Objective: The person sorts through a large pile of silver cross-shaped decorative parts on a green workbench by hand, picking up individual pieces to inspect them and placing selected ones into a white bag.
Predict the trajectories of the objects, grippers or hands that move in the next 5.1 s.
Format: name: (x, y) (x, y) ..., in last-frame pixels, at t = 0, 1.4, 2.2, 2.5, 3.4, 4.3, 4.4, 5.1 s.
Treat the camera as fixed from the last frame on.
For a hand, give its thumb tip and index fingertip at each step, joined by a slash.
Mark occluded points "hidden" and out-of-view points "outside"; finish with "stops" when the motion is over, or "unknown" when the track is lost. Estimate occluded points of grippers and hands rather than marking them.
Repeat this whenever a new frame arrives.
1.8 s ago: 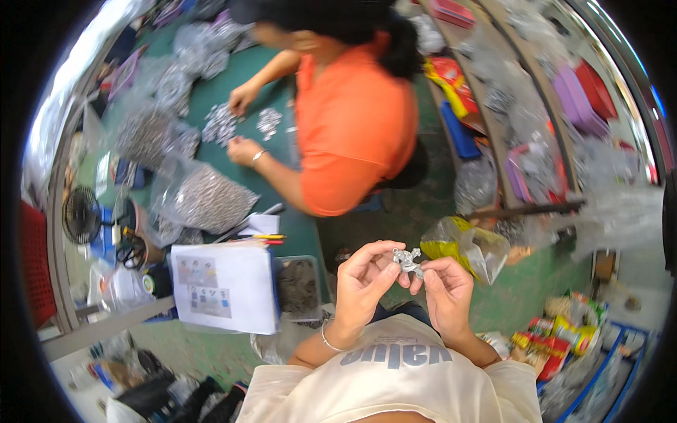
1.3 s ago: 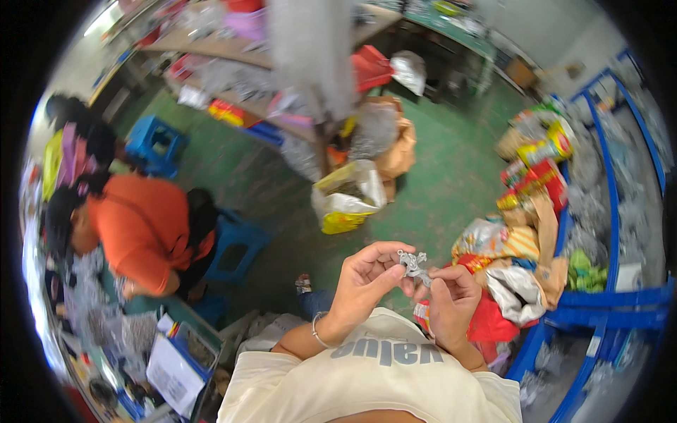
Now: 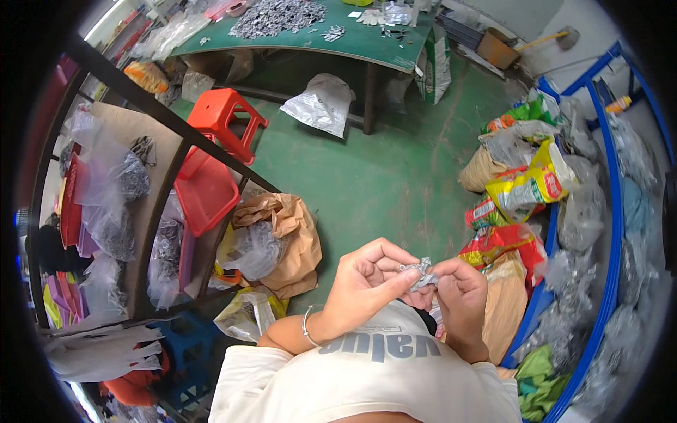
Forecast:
silver cross-shaped part: (420, 275) outside (227, 4) outside outside outside stops
left hand: (410, 274)/(411, 263) outside (219, 3)/(224, 4) outside outside outside stops
right hand: (437, 280)/(429, 272) outside/(315, 1) outside/(233, 6) outside outside outside stops

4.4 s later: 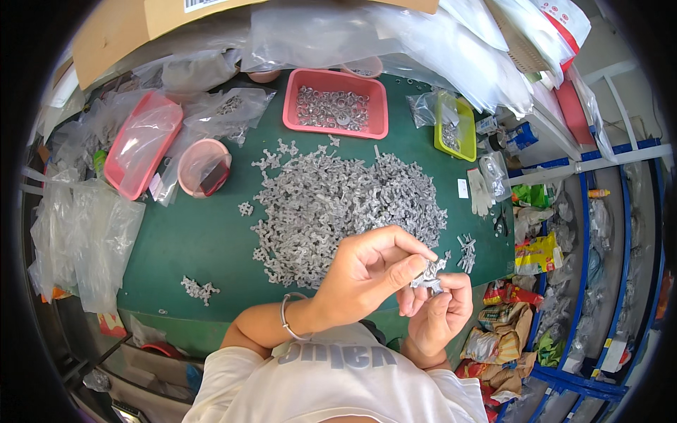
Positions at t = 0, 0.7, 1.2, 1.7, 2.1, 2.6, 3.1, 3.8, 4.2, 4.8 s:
silver cross-shaped part: (429, 274) (444, 292) (446, 303) (395, 286) (354, 302) (347, 312) (366, 342) hidden hidden hidden
white woven bag: (389, 276) (389, 276) (389, 276) (389, 276) (389, 276) (389, 276) (389, 276) (389, 276) (384, 278) (388, 301)
left hand: (419, 263)/(429, 259) (439, 281)/(445, 276) (442, 292)/(446, 288) (385, 283)/(392, 277) (352, 301)/(352, 295) (349, 315)/(349, 311) (343, 332)/(349, 325) (324, 320)/(325, 315) (334, 310)/(334, 306) (377, 282)/(359, 270)
right hand: (447, 298)/(434, 279) (461, 313)/(447, 296) (454, 326)/(453, 302) (405, 295)/(397, 292) (361, 308)/(359, 306) (352, 318)/(349, 319) (370, 343)/(366, 342) (365, 249)/(369, 247) (363, 274)/(366, 271) (365, 321)/(368, 319)

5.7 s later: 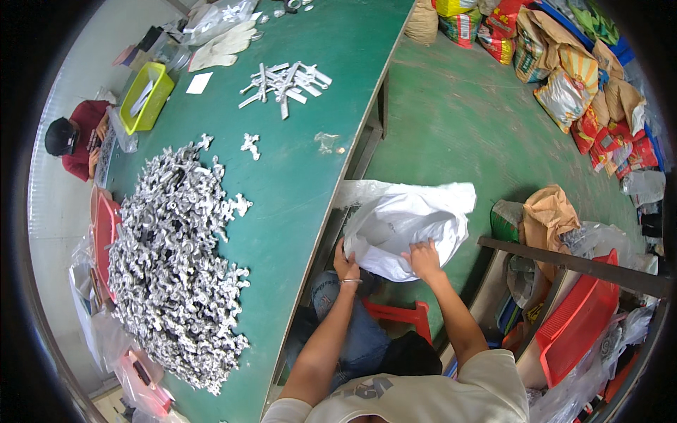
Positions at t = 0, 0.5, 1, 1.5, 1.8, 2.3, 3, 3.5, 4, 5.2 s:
white woven bag: (407, 227) (385, 249) (383, 256) (391, 267) (408, 257) (388, 259) (399, 257) (391, 252) (366, 281) outside
left hand: (354, 252)/(344, 238) (330, 262)/(324, 255) (340, 321)/(328, 308) (335, 353)/(325, 342) (333, 348)/(324, 337) (332, 349)/(323, 339) (331, 350)/(322, 339) (331, 347)/(324, 336) (327, 355)/(319, 345) (242, 418)/(224, 405)
right hand: (407, 259)/(408, 243) (394, 285)/(393, 275) (358, 284)/(358, 281) (359, 299)/(364, 272) (368, 268)/(384, 247) (353, 285)/(351, 271) (390, 267)/(393, 260) (362, 281)/(358, 266) (358, 273)/(358, 271) (247, 412)/(235, 406)

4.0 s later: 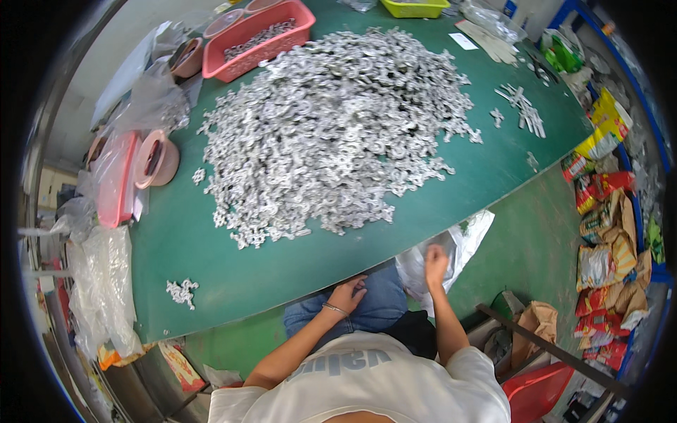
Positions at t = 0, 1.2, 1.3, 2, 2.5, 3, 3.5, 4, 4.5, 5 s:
silver cross-shaped part: hidden (324, 270) (323, 272) (330, 284) (334, 283) (294, 276) (189, 282) stops
white woven bag: (444, 257) (377, 269) stops
left hand: (363, 291)/(365, 277) (315, 288)/(305, 258) (315, 290)/(305, 260) (312, 283)/(317, 276) (309, 276)/(324, 275) (271, 271)/(281, 272) (200, 283)/(195, 274) (278, 259)/(259, 236) (293, 242)/(274, 219) (282, 245)/(277, 235)
right hand: (432, 249)/(431, 248) (339, 283)/(341, 266) (338, 284)/(340, 268) (346, 283)/(348, 289) (357, 283)/(353, 291) (358, 266)/(354, 263) (317, 215)/(320, 194) (297, 228)/(296, 218) (313, 205)/(307, 192) (317, 222)/(314, 215)

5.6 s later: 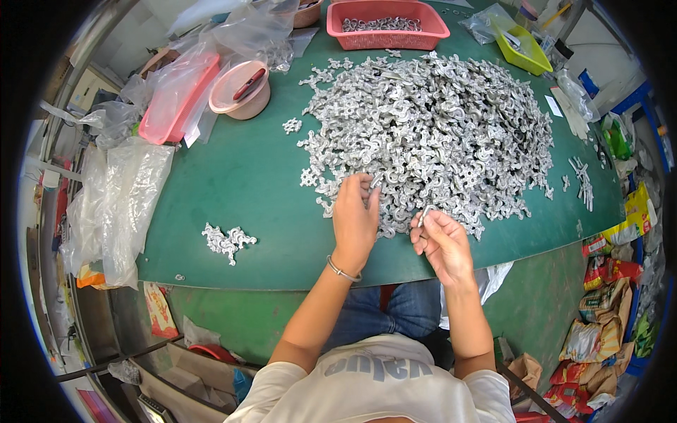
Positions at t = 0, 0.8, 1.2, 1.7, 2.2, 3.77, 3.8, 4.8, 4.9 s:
small silver metal piece: (423, 217) (384, 203) (407, 221) hidden hidden hidden hidden hidden hidden
left hand: (376, 192)/(370, 180) (380, 214)/(375, 208) (380, 235)/(378, 222) (380, 244)/(381, 232) (378, 246)/(375, 230) (228, 243)/(230, 238) (217, 243)/(219, 238) (374, 268)/(382, 254) (373, 268)/(384, 259)
right hand: (429, 218)/(420, 218) (398, 216)/(389, 205) (407, 205)/(399, 214) (407, 59)/(405, 49) (388, 170)/(390, 156) (410, 232)/(416, 218) (408, 227)/(416, 210) (408, 264)/(405, 246) (409, 264)/(406, 246)

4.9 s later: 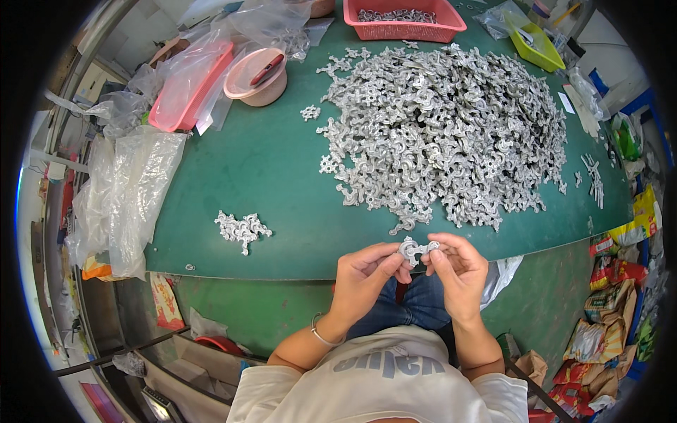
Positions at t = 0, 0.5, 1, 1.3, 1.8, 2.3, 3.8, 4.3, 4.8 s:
silver cross-shaped part: (416, 250) (382, 242) (233, 229) (237, 228) (237, 228) (237, 228) hidden hidden hidden
silver cross-shaped part: hidden hidden (415, 217) (426, 217) (424, 249) (427, 255) (436, 255) (510, 282) (533, 289)
left hand: (397, 257)/(408, 248) (361, 243)/(370, 238) (235, 235)/(228, 226) (370, 244)/(372, 226) (411, 257)/(416, 236) (413, 262)/(417, 241) (420, 256)/(421, 242) (509, 280)/(504, 270) (534, 287)/(535, 281)
right hand: (433, 253)/(430, 235) (426, 257)/(425, 240) (425, 225)/(426, 217) (435, 227)/(436, 220) (440, 255)/(438, 241) (440, 261)/(441, 246) (443, 268)/(448, 253) (509, 297)/(512, 292) (527, 299)/(530, 297)

